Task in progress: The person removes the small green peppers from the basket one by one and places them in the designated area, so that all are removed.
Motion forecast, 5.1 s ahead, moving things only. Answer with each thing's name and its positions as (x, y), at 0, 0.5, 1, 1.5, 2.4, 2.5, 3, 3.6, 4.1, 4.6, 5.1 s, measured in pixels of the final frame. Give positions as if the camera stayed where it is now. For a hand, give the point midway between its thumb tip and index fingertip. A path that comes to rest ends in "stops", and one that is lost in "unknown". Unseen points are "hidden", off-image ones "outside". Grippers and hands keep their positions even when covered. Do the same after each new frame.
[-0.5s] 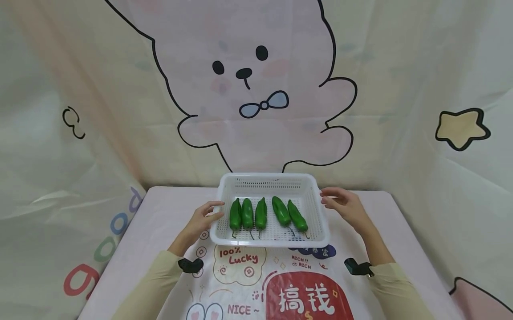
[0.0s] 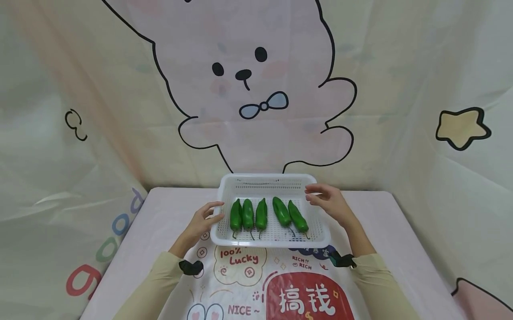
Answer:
small green pepper: (298, 218) (298, 218) (298, 218) (298, 218) (298, 218) (298, 218) (298, 218) (298, 218) (298, 223) (295, 224) (285, 220)
right hand: (311, 194) (300, 193) (291, 192) (291, 193) (290, 199) (290, 199) (292, 202) (289, 206) (291, 210) (292, 212) (287, 207)

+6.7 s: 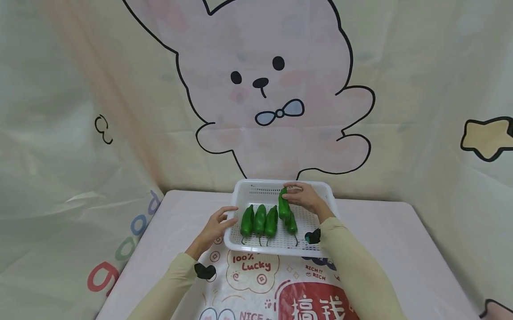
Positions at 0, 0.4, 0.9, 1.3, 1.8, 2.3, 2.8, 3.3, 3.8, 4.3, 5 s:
small green pepper: (284, 204) (280, 197) (291, 192) (304, 195) (321, 199) (342, 203) (357, 202) (357, 209) (355, 212) (349, 217) (347, 219)
right hand: (288, 192) (284, 185) (295, 180) (310, 180) (328, 184) (349, 188) (364, 189) (362, 196) (361, 200) (351, 204) (356, 208)

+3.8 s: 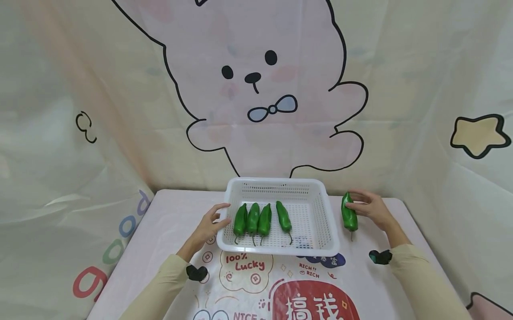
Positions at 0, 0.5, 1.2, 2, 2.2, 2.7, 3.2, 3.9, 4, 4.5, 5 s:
small green pepper: (349, 212) (342, 217) stops
right hand: (354, 199) (344, 202) (349, 206) (355, 196) (351, 193) (332, 184) (312, 179) (291, 186) (290, 188) (285, 195) (282, 205)

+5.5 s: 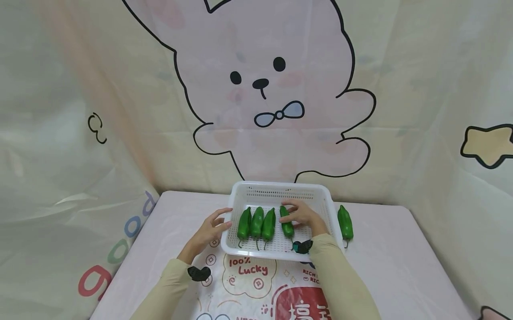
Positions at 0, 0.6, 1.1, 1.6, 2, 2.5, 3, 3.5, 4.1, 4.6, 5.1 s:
small green pepper: (286, 222) (284, 219) (281, 215) (279, 204) (280, 203) (286, 199) (298, 197) (310, 199) (334, 200) (353, 204) (365, 210)
right hand: (284, 214) (284, 210) (282, 205) (283, 195) (284, 193) (290, 188) (301, 186) (314, 187) (339, 189) (358, 193) (371, 200)

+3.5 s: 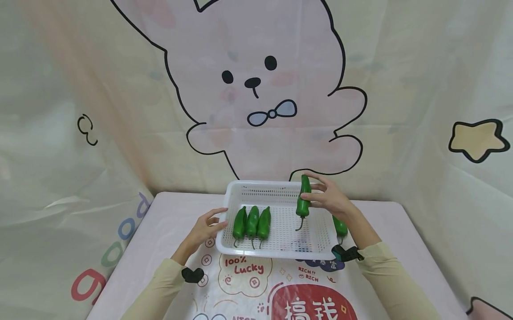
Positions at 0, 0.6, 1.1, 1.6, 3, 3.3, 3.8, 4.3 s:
small green pepper: (304, 196) (327, 197) (346, 201) (358, 207) (358, 221) (355, 221) (352, 222) (352, 224)
right hand: (308, 185) (332, 187) (350, 190) (364, 197) (361, 212) (358, 213) (356, 214) (361, 215)

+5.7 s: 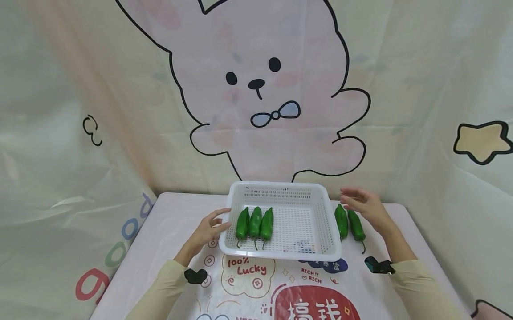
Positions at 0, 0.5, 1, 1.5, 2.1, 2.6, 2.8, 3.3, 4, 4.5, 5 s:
right hand: (347, 196) (328, 191) (308, 187) (288, 190) (275, 198) (273, 208) (273, 210) (270, 212) (270, 216) (269, 213) (271, 206)

